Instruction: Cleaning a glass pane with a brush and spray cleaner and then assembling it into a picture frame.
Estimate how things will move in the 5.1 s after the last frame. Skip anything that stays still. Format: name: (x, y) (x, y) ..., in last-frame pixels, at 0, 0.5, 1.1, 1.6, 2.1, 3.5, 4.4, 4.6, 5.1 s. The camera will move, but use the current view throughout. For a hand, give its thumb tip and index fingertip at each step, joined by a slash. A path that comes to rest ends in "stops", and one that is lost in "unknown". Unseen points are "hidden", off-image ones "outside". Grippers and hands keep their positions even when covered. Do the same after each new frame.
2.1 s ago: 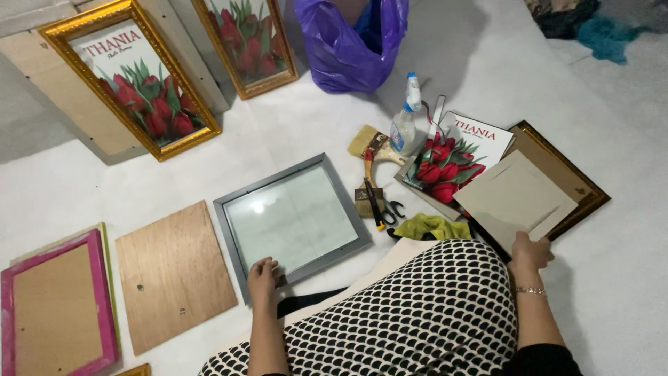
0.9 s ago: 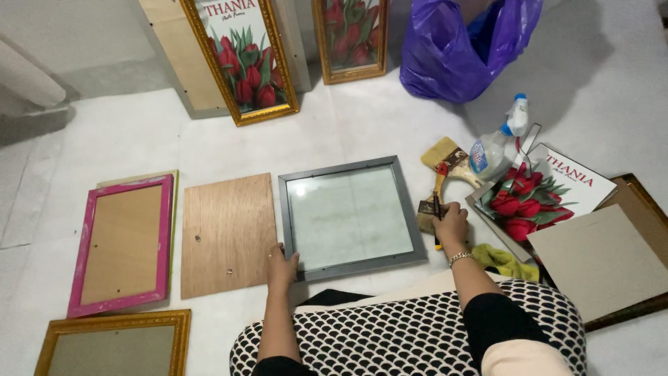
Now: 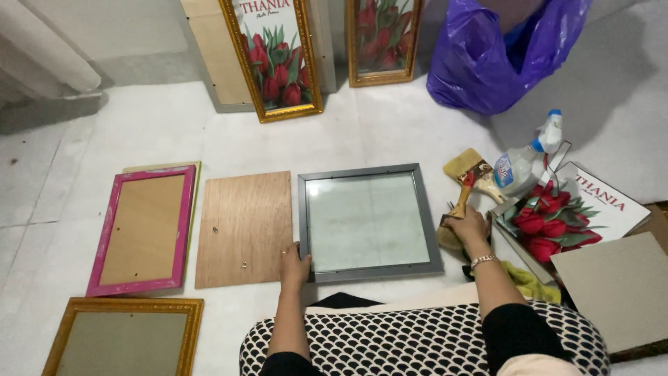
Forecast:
red-handled paintbrush: (458, 211) (414, 212) (333, 236) (393, 236) (326, 262) (368, 207) (404, 185) (355, 179) (342, 183)
left hand: (309, 257)/(297, 244) (311, 259)/(300, 239) (304, 254)/(282, 237) (308, 242)/(281, 236) (299, 246)/(278, 238) (310, 245)/(280, 235) stops
right hand: (443, 220)/(459, 211) (417, 204)/(418, 202) (332, 236)/(334, 233) (395, 235)/(401, 239) (320, 261)/(326, 258) (366, 208)/(375, 208) (403, 181)/(410, 180) (345, 180)/(358, 178) (342, 186)/(348, 190)

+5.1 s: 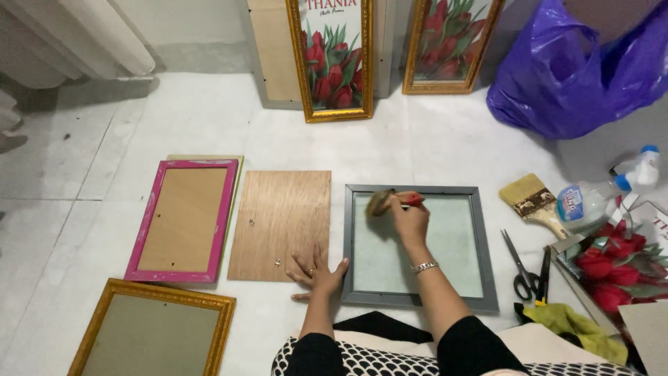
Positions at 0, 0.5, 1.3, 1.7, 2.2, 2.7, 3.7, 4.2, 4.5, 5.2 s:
red-handled paintbrush: (392, 201) (469, 205) (482, 182) (379, 196) (490, 198) (495, 274) (373, 248) (378, 172) (388, 198) (353, 215)
left hand: (346, 258)/(315, 244) (347, 258)/(315, 244) (347, 258)/(315, 244) (348, 256)/(316, 241) (347, 257)/(315, 242) (346, 257)/(314, 242) (329, 247)/(314, 243) (346, 253)/(317, 242) stops
right hand: (392, 203)/(397, 208) (469, 209)/(474, 214) (474, 184)/(481, 180) (373, 195)/(385, 195) (486, 199)/(497, 203) (487, 276)/(499, 284) (368, 249)/(377, 249) (374, 170)/(381, 171) (383, 199)/(393, 199) (349, 217)/(356, 219)

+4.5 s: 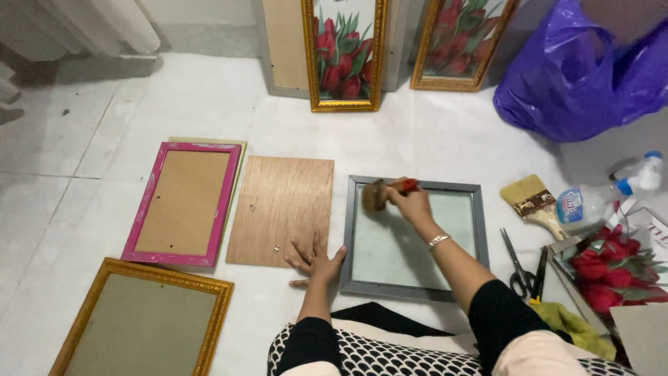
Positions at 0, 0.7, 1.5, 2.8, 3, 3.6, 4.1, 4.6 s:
red-handled paintbrush: (387, 191) (352, 207) (364, 235) (462, 269) (493, 257) (510, 240) (355, 226) (476, 195)
right hand: (382, 192)/(393, 192) (348, 208)/(355, 211) (359, 238)/(362, 236) (459, 269)/(469, 270) (482, 261)/(490, 263) (502, 244)/(508, 241) (348, 231)/(352, 226) (472, 195)/(477, 193)

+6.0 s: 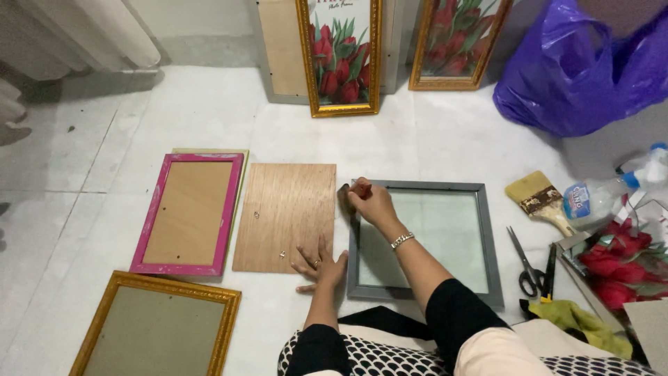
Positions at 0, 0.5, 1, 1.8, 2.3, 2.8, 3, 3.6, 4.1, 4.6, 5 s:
red-handled paintbrush: (353, 194) (456, 233) (386, 258) (515, 294) (509, 280) (486, 208) (491, 180) (498, 194) (375, 202) (383, 209) (385, 284)
right hand: (349, 196)/(358, 200) (450, 230)/(466, 230) (379, 260)/(378, 252) (499, 285)/(507, 285) (497, 273)/(508, 276) (477, 203)/(484, 201) (481, 180)/(489, 184) (490, 198)/(493, 193) (379, 205)/(369, 199) (376, 210)/(381, 206) (377, 283)/(379, 276)

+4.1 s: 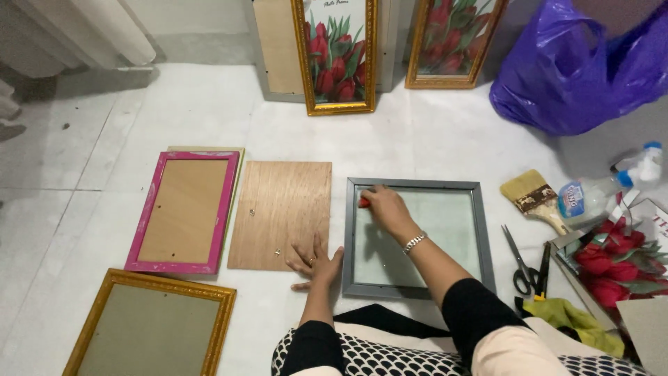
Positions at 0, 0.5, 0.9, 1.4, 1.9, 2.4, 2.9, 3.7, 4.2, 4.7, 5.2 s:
red-handled paintbrush: (366, 200) (374, 206) (374, 279) (401, 280) (395, 237) (497, 215) (530, 245) stops
clear spray bottle with blue nozzle: (599, 192) (599, 192) (599, 192) (599, 192) (599, 192) (599, 192) (599, 192) (589, 204) (493, 301) (495, 288) (537, 199)
right hand: (372, 202)/(362, 197) (369, 208)/(373, 204) (369, 280)/(371, 273) (396, 276)/(398, 270) (388, 241)/(388, 232) (481, 212)/(503, 207) (528, 261)/(513, 252) (602, 178)/(641, 169) (446, 261)/(453, 272) (463, 242)/(471, 241) (548, 165)/(568, 170)

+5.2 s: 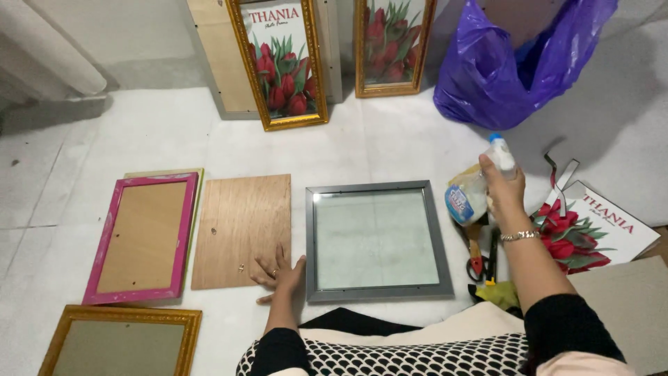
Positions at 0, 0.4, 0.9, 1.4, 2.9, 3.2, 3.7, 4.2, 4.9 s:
clear spray bottle with blue nozzle: (477, 188) (472, 169) (467, 169) stops
yellow-green cloth: (499, 296) (499, 296) (499, 296) (496, 309) (393, 235) (358, 260) (413, 253) (332, 267) (354, 261)
right hand: (479, 156)/(499, 160) (477, 138)/(498, 141) (480, 212)/(487, 208) (492, 289)/(494, 285) (418, 240)/(412, 223) (353, 267)/(347, 251) (434, 254)/(423, 243) (332, 278)/(326, 269) (356, 265)/(350, 245)

